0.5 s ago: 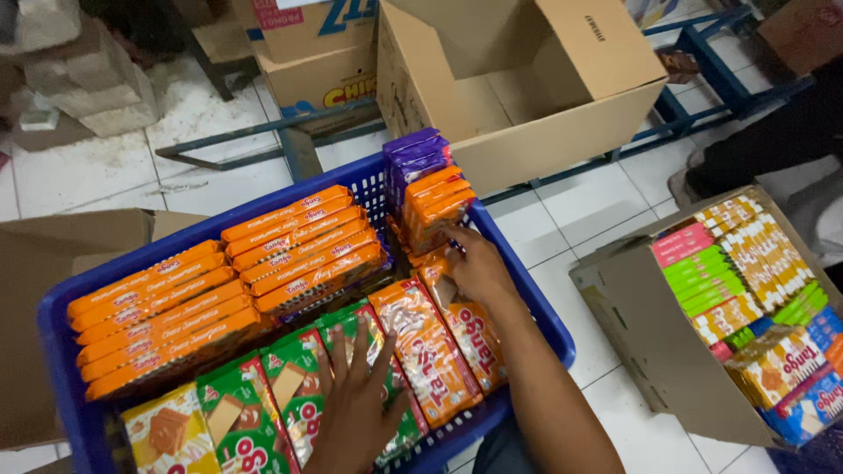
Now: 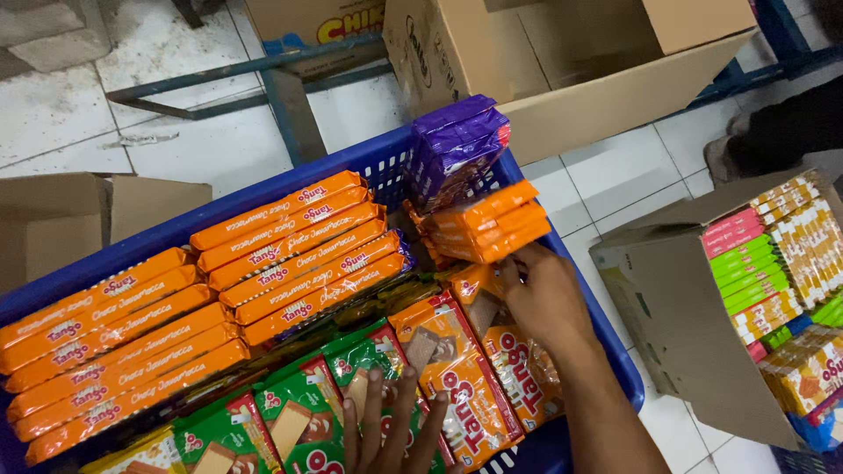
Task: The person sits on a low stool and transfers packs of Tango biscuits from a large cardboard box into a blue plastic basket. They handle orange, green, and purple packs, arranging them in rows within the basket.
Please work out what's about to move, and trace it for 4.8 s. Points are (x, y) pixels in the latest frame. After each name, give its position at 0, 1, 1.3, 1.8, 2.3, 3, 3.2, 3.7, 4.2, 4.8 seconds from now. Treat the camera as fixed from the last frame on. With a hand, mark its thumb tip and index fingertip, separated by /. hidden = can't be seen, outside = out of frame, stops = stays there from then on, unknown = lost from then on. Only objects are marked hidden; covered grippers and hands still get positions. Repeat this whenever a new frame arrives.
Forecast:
bunch of orange biscuit packs: (487, 225) (468, 186) (457, 182) (446, 179) (449, 179) (465, 188) (478, 198) (501, 190) stops
left hand: (472, 466)/(442, 391) (455, 460)/(445, 402) (495, 465)/(485, 410) (553, 435)/(525, 347) (554, 452)/(526, 355) outside outside outside outside outside
right hand: (508, 264)/(499, 267) (521, 252)/(501, 224) (530, 257)/(502, 224) (525, 256)/(501, 230) (516, 259)/(505, 231) (545, 257)/(536, 248) (568, 264)/(558, 257) outside outside outside

